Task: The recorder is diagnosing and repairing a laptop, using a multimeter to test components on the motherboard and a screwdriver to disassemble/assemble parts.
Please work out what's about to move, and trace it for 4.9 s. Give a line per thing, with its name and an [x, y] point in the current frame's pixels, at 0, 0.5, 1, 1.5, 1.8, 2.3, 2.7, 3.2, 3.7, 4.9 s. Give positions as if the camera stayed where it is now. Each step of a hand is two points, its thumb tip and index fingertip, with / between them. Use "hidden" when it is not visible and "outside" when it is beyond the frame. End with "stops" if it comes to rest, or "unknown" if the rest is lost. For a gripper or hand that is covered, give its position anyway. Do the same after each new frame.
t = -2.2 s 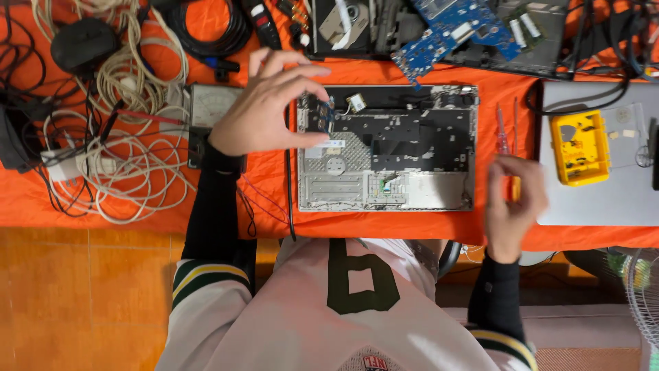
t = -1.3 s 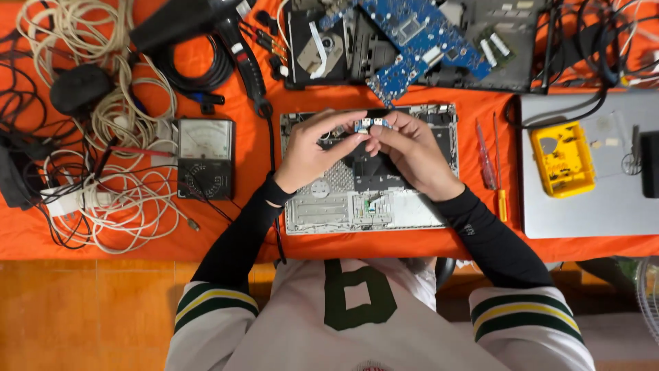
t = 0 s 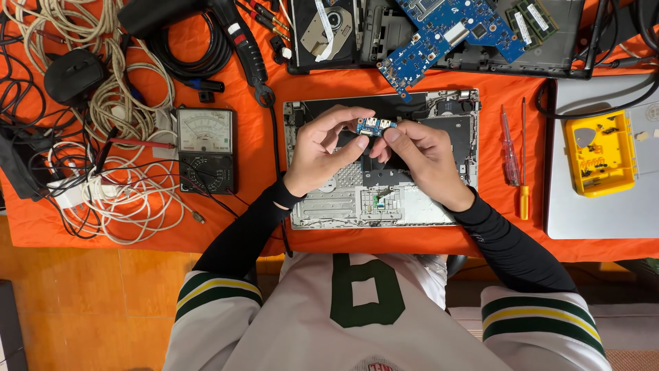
small blue USB circuit board: [375, 127] [376, 129] [354, 125] [368, 136] [362, 136] stops
black multimeter probe: [105, 150] [105, 150] [105, 150] [105, 150] [105, 150] [107, 151] [107, 152] [50, 147] [135, 154] [298, 102]
red multimeter probe: [144, 142] [144, 142] [144, 142] [144, 142] [144, 142] [144, 142] [144, 142] [85, 138] [182, 139] [416, 126]
left hand: [365, 143]/[370, 114] [366, 147]/[371, 116] [343, 139]/[347, 118] [356, 150]/[359, 130] [348, 148]/[350, 124] [125, 150]/[103, 126] [122, 166]/[94, 150] [53, 139]/[38, 134] [139, 161]/[105, 153] [279, 104]/[280, 97]
right hand: [391, 135]/[377, 150] [392, 135]/[378, 152] [411, 116]/[393, 131] [414, 109]/[395, 124] [409, 106]/[391, 120] [418, 81]/[398, 102] [404, 83]/[385, 104] [347, 111]/[338, 119] [192, 168]/[176, 131] [415, 136]/[417, 124]

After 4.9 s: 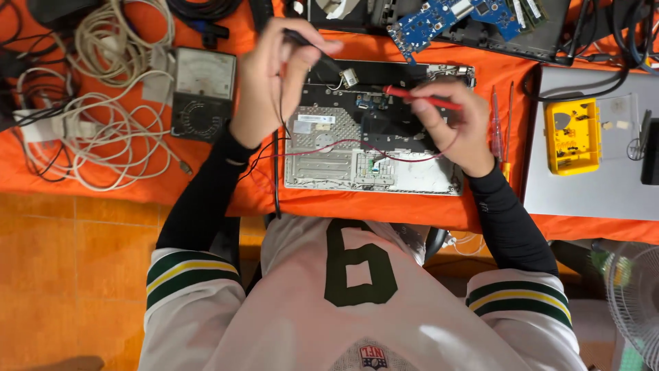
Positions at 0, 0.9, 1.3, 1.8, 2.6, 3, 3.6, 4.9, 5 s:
black multimeter probe: [317, 54] [351, 93] [356, 102] [358, 105] [359, 103] [359, 103] [356, 104] [359, 101] [359, 99]
red multimeter probe: [420, 98] [401, 127] stops
left hand: [305, 45]/[308, 36] [352, 98]/[347, 89] [349, 104]/[357, 98] [349, 106]/[367, 100] [352, 108]/[364, 95] [347, 107]/[361, 92] [347, 107]/[358, 92] [358, 109]/[364, 92] [357, 109]/[363, 92]
right hand: [422, 101]/[424, 91] [398, 134]/[399, 126] [397, 134]/[397, 125] [396, 135]/[396, 127] [396, 136]/[397, 128] [396, 135]/[398, 128] [394, 139]/[394, 130] [398, 138]/[399, 128] [399, 137]/[399, 128]

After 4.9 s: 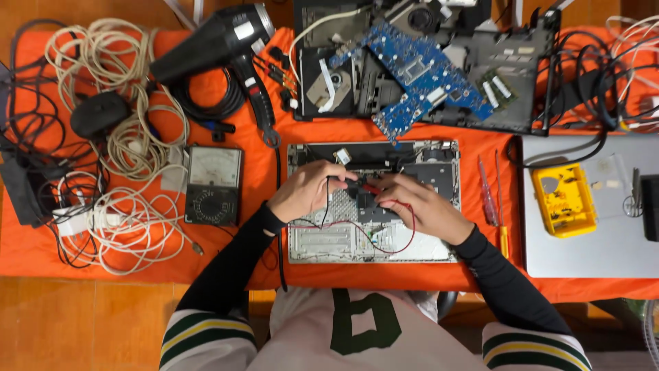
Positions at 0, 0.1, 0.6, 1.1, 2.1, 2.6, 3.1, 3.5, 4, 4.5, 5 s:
left hand: [344, 184]/[347, 172] [343, 184]/[346, 172] [337, 181]/[340, 170] [338, 178]/[338, 168] [339, 185]/[334, 176] stops

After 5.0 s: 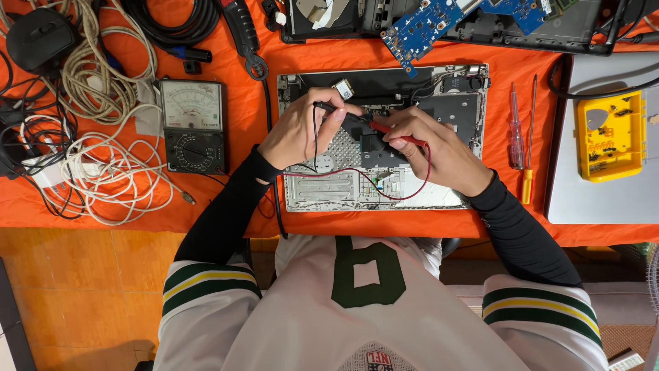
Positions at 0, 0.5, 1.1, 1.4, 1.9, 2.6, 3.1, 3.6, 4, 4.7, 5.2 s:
left hand: [342, 114]/[333, 105] [345, 115]/[339, 103] [346, 107]/[340, 96] [348, 106]/[342, 95] [349, 110]/[341, 96] [348, 114]/[341, 103] stops

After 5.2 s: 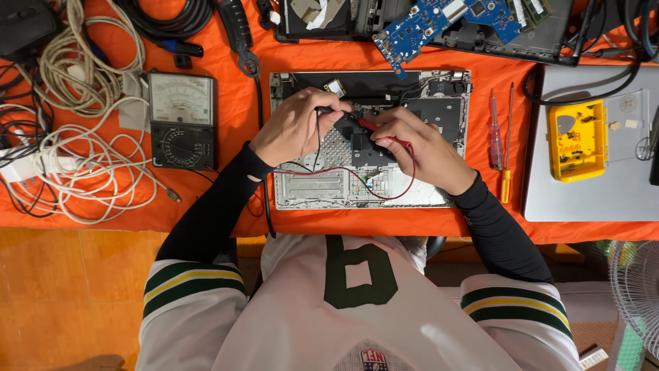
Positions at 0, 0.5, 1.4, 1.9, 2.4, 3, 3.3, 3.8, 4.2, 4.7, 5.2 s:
black multimeter probe: [332, 110] [333, 110] [331, 109] [329, 107] [328, 106] [330, 108] [332, 105] [331, 108] [332, 109] [336, 101] [331, 97]
left hand: [338, 115]/[334, 103] [339, 114]/[336, 102] [337, 113]/[330, 104] [336, 112]/[328, 102] [335, 111]/[328, 102] [337, 114]/[331, 104] [340, 111]/[332, 103] [341, 111]/[332, 104] [341, 112]/[331, 104] [345, 106]/[337, 100] [343, 100]/[336, 89]
right hand: [378, 145]/[376, 135] [379, 146]/[377, 137] [380, 147]/[378, 138] [382, 146]/[379, 138] [381, 147]/[379, 138] [379, 152]/[380, 141] [380, 151]/[380, 140] [381, 154]/[380, 141] [381, 153]/[380, 141] [390, 145]/[386, 136] [396, 143]/[389, 134]

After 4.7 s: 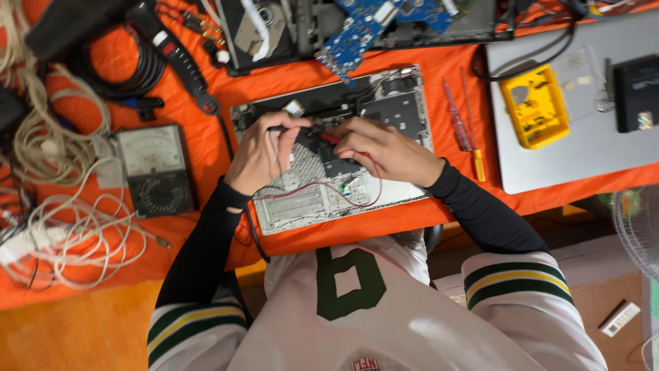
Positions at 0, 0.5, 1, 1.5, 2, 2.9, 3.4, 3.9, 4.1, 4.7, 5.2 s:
black multimeter probe: [285, 128] [280, 125] [284, 126] [283, 131] [284, 130] [286, 128] [289, 124] [289, 114] [287, 115] stops
left hand: [295, 130]/[286, 126] [293, 125]/[283, 117] [292, 125]/[282, 118] [294, 133]/[283, 126] [293, 133]/[282, 127] [295, 130]/[284, 125] [296, 126]/[286, 122] [293, 120]/[287, 110] [293, 123]/[284, 113] stops

